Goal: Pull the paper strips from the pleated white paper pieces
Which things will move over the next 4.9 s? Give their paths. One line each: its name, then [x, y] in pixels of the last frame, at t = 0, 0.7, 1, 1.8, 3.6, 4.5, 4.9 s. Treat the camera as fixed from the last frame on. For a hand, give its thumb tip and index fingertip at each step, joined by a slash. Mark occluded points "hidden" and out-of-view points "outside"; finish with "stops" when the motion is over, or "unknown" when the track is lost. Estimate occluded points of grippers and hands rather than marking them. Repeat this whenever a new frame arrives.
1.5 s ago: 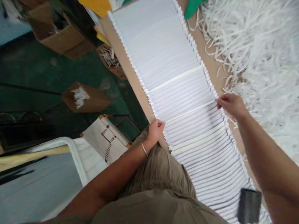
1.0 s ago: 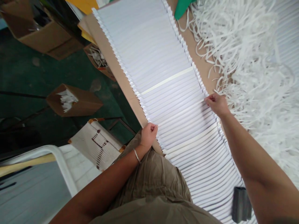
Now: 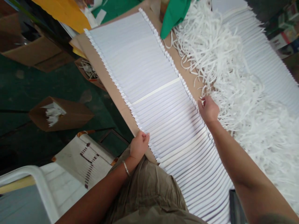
white paper strip: hidden [228, 114] [247, 135] [172, 169] [174, 129] [172, 117] [170, 116]
left hand: [148, 134]/[145, 138] [152, 141]/[152, 143] [160, 143]/[160, 145] [173, 174]/[167, 170] [148, 139]/[146, 143] [147, 132]/[146, 136] [147, 132]/[146, 136]
right hand: [200, 101]/[202, 99] [225, 110]/[224, 110] [260, 131]/[255, 129] [176, 171]/[177, 172] [199, 120]/[201, 122] [194, 104]/[196, 105] [192, 103]/[193, 104]

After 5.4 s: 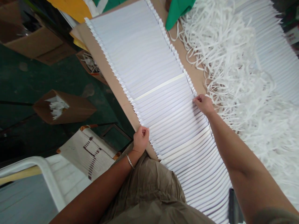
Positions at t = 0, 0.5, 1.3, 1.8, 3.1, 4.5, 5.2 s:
white paper strip: [189, 111] hidden hidden [209, 132] hidden [170, 111] hidden
left hand: [148, 130]/[147, 132] [148, 129]/[148, 133] [148, 135]/[148, 133] [176, 144]/[183, 140] [147, 127]/[147, 131] [147, 126]/[147, 130] [147, 131]/[147, 132]
right hand: [194, 100]/[195, 102] [194, 101]/[195, 102] [205, 87]/[207, 86] [210, 137]/[210, 140] [196, 98]/[197, 100] [191, 98]/[193, 98] [212, 89]/[213, 89]

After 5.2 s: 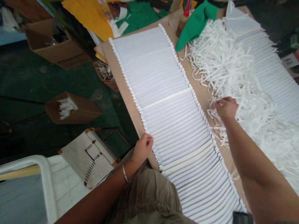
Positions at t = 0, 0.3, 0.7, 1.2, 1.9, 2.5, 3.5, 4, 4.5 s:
white paper strip: [217, 104] [191, 153] [176, 152] [175, 123] [174, 119] [174, 118] hidden hidden hidden
white paper strip: hidden hidden hidden hidden hidden hidden [218, 119] [189, 152] [174, 155]
left hand: [153, 139]/[152, 141] [181, 156]/[186, 151] [165, 154]/[164, 157] [150, 133]/[149, 136] [151, 130]/[150, 133] [151, 130]/[150, 133] [154, 137]/[155, 137] [188, 152]/[185, 155] [173, 157]/[171, 162]
right hand: [216, 104]/[217, 104] [195, 156]/[196, 160] [186, 153]/[186, 155] [196, 117]/[198, 118] [196, 108]/[198, 109] [195, 108]/[197, 109] [215, 121]/[215, 121] [194, 153]/[192, 153] [176, 155]/[171, 150]

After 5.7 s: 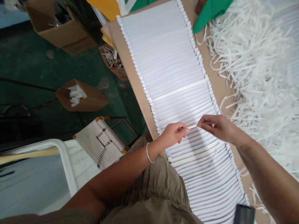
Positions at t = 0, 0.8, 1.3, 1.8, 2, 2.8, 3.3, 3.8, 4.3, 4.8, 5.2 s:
white paper strip: [194, 126] [187, 111] [187, 108] [186, 108] [185, 108] hidden hidden hidden hidden hidden hidden
white paper strip: [216, 151] [216, 151] [216, 151] [216, 151] [216, 151] [216, 151] [220, 139] [199, 138] [188, 133] [182, 121] [184, 107]
left hand: [189, 130]/[189, 132] [160, 121]/[159, 124] [160, 119]/[159, 123] [160, 118]/[159, 122] [160, 118]/[159, 122] [158, 119]/[157, 120] [161, 128]/[162, 128] [195, 139]/[200, 136] [168, 134]/[168, 140] [159, 122]/[158, 126] [159, 116]/[159, 119]
right hand: [199, 126]/[200, 129] [211, 104]/[214, 106] [212, 99]/[214, 100] [211, 98]/[212, 100] [209, 98]/[211, 99] [222, 105]/[222, 104] [224, 128]/[226, 127] [201, 143]/[202, 144] [210, 143]/[210, 135] [206, 122]/[207, 125] [209, 99]/[212, 101]

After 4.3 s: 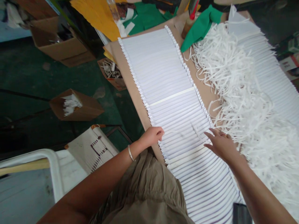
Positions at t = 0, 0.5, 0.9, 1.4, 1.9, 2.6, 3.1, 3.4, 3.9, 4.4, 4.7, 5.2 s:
white paper strip: [181, 133] [176, 122] [177, 110] [177, 109] [176, 109] hidden hidden hidden hidden hidden hidden hidden
white paper strip: hidden hidden hidden hidden hidden hidden hidden hidden [210, 138] [169, 149] [158, 142] [162, 137]
left hand: [164, 134]/[164, 139] [155, 124]/[154, 127] [155, 119]/[155, 122] [155, 117]/[155, 121] [155, 118]/[155, 121] [152, 118]/[152, 120] [139, 130]/[140, 130] [129, 120]/[129, 119] [112, 163]/[112, 158] [161, 148]/[169, 144] [154, 141]/[154, 144] [150, 129]/[151, 134]
right hand: [202, 140]/[201, 134] [196, 122]/[197, 125] [197, 103]/[200, 105] [198, 100]/[199, 102] [196, 99]/[198, 101] [200, 100]/[201, 98] [180, 162]/[181, 158] [194, 149]/[195, 146] [210, 139]/[208, 140] [171, 153]/[173, 154] [161, 145]/[162, 143] [177, 138]/[177, 141]

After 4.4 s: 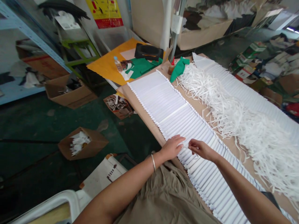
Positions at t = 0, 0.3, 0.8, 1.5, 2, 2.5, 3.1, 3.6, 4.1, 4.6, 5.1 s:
white paper strip: [187, 146] [178, 144] [178, 142] [174, 131] [179, 126] [180, 121] [180, 118] [178, 118] [178, 118] hidden hidden
white paper strip: hidden hidden hidden hidden [201, 149] [201, 149] [201, 149] [201, 149] [201, 149] [201, 149] [188, 146]
left hand: [182, 146]/[186, 142] [175, 143]/[175, 147] [168, 138]/[169, 141] [166, 132]/[168, 135] [166, 133]/[168, 133] [165, 130]/[166, 130] [165, 129]/[165, 131] [165, 128]/[165, 131] [165, 128]/[165, 130] [165, 132]/[165, 132] [185, 139]/[184, 139]
right hand: [189, 148]/[191, 150] [181, 144]/[180, 145] [189, 141]/[190, 143] [181, 129]/[182, 133] [190, 121]/[192, 123] [192, 113]/[194, 115] [192, 109]/[193, 109] [190, 109]/[192, 110] [190, 110]/[191, 110] [197, 139]/[194, 138] [184, 141]/[184, 144]

